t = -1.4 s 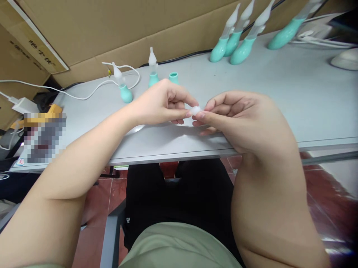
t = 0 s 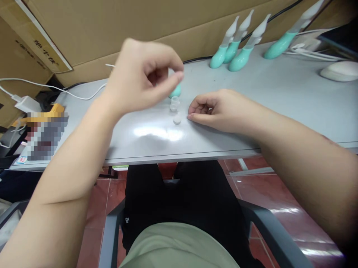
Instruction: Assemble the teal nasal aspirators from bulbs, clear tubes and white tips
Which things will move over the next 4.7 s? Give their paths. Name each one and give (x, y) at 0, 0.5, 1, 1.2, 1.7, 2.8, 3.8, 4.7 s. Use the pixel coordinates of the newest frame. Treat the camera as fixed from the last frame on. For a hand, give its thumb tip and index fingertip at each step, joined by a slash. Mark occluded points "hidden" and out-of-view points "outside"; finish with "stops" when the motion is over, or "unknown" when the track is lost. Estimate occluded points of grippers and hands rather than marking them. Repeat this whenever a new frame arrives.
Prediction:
white tip: (177, 119) (177, 119) (177, 119) (177, 119) (177, 119) (177, 119) (179, 82) (178, 79)
left hand: (181, 73)/(177, 82) (130, 63)/(122, 54) (131, 77)/(124, 50) (128, 67)/(121, 36) (158, 99)/(167, 92) (169, 103)/(182, 90) (172, 84)/(163, 91) (174, 81)/(168, 89)
right hand: (188, 118)/(192, 118) (197, 115)/(194, 114) (181, 68)/(184, 70) (180, 71)/(182, 74) (182, 81)/(194, 88) (193, 111)/(191, 110) (174, 83)/(186, 74) (169, 73)/(184, 70)

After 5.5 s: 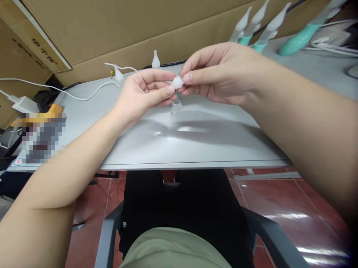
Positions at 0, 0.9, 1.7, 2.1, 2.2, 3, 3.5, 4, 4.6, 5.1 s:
white tip: (177, 83) (176, 92) (177, 94) (177, 114) (177, 115) (178, 122) stops
clear tube: (176, 107) (176, 107) (176, 107) (176, 107) (176, 107) (176, 106) (174, 98) stops
small clear insert: hidden hidden hidden hidden (193, 107) (186, 106) (179, 93) stops
left hand: (179, 84)/(173, 82) (175, 92)/(169, 91) (177, 95)/(173, 94) (168, 115)/(182, 118) (166, 117)/(178, 122) (169, 111)/(178, 102) (173, 97)/(175, 96) (177, 91)/(174, 91) (177, 93)/(176, 89) (178, 95)/(175, 90)
right hand: (169, 81)/(182, 77) (167, 95)/(180, 88) (169, 97)/(180, 88) (185, 96)/(192, 95) (194, 104)/(192, 105) (186, 105)/(185, 106) (174, 96)/(180, 91) (173, 94)/(178, 89) (173, 96)/(180, 89) (171, 98)/(181, 91)

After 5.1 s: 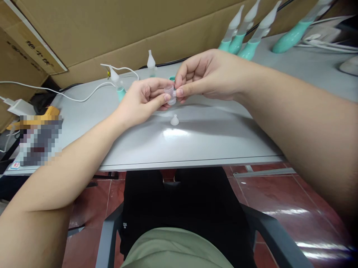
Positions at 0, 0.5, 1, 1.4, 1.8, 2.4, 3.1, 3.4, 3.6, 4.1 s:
teal bulb: (172, 80) (172, 80) (172, 80) (172, 80) (172, 80) (172, 80) (171, 91) (167, 87) (166, 91) (163, 93)
clear tube: (171, 95) (172, 92) (169, 91) (170, 84) (169, 76) (182, 59) (173, 71) (176, 63) (174, 64) (176, 69)
left hand: (173, 94)/(171, 89) (178, 89)/(175, 83) (172, 87)/(172, 82) (176, 75)/(167, 62) (182, 63)/(167, 47) (162, 91)/(165, 80) (163, 104)/(167, 91) (169, 93)/(168, 88) (170, 85)/(169, 95) (164, 82)/(161, 92)
right hand: (167, 98)/(177, 90) (167, 94)/(180, 84) (162, 96)/(176, 84) (165, 85)/(169, 67) (168, 72)/(166, 67) (166, 65)/(186, 52) (163, 89)/(175, 73) (165, 85)/(179, 65) (163, 82)/(176, 66) (165, 72)/(176, 57)

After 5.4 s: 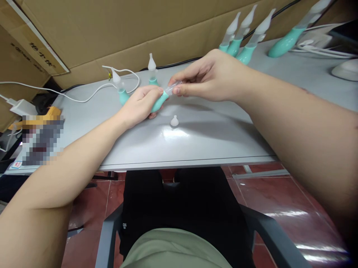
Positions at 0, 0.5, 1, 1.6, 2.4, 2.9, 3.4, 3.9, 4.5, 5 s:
teal bulb: (159, 102) (159, 103) (159, 104) (158, 104) (155, 101) (154, 106) (154, 107) (152, 100) (154, 101) (150, 95)
white tip: (175, 121) (175, 121) (175, 121) (175, 121) (175, 121) (178, 91) (175, 81) (174, 90) (174, 92) (173, 77)
clear tube: (171, 89) (172, 90) (171, 91) (170, 92) (166, 83) (168, 87) (169, 88) (168, 94) (168, 95) (164, 86)
left hand: (160, 90)/(161, 104) (162, 91)/(160, 106) (162, 91)/(162, 106) (162, 90)/(159, 107) (159, 87)/(161, 93) (166, 88)/(162, 99) (178, 89)/(163, 104) (170, 95)/(168, 106) (170, 98)/(170, 108) (174, 86)/(166, 97)

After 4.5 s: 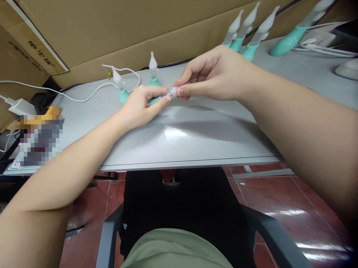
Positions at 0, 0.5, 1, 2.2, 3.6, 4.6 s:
teal bulb: (154, 100) (151, 95) (165, 100) (175, 85) stops
white tip: (175, 92) (175, 77) (171, 69) (178, 57) stops
clear tube: (169, 95) (165, 85) (168, 83) (177, 68) stops
teal bulb: (124, 97) (124, 97) (124, 97) (135, 98) (148, 95) (148, 95)
white tip: (116, 77) (116, 77) (116, 77) (137, 78) (164, 82) (165, 82)
clear tube: (121, 86) (121, 86) (121, 86) (136, 88) (155, 88) (154, 89)
left hand: (171, 97)/(171, 108) (175, 85)/(167, 97) (179, 83)/(165, 79) (142, 99)/(142, 93) (159, 95)/(148, 101) (159, 95)/(144, 102)
right hand: (168, 98)/(176, 93) (161, 98)/(164, 81) unknown

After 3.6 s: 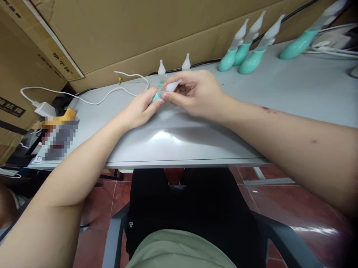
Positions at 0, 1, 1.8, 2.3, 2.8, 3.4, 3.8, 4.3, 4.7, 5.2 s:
teal bulb: (157, 98) (156, 99) (157, 99) (156, 99) (156, 102) (156, 105) (155, 106) (146, 98) (145, 101) (143, 103)
white tip: (173, 86) (173, 87) (173, 87) (173, 87) (174, 88) (174, 89) (174, 88) (175, 92) (168, 99) (156, 94)
clear tube: (164, 92) (163, 93) (164, 93) (163, 93) (165, 96) (165, 98) (165, 99) (166, 103) (162, 111) (148, 106)
left hand: (168, 98)/(157, 104) (167, 98)/(152, 104) (165, 99)/(152, 106) (164, 100)/(154, 106) (167, 104)/(157, 110) (168, 109)/(158, 112) (168, 109)/(159, 113) (154, 96)/(149, 91) (153, 100)/(144, 98) (144, 81)/(143, 86)
right hand: (154, 98)/(164, 96) (156, 97)/(165, 95) (155, 96)/(164, 97) (155, 96)/(164, 96) (156, 101)/(162, 98) (156, 103)/(163, 100) (160, 99)/(165, 98) (157, 108)/(166, 102) (155, 115)/(161, 112) (140, 109)/(151, 106)

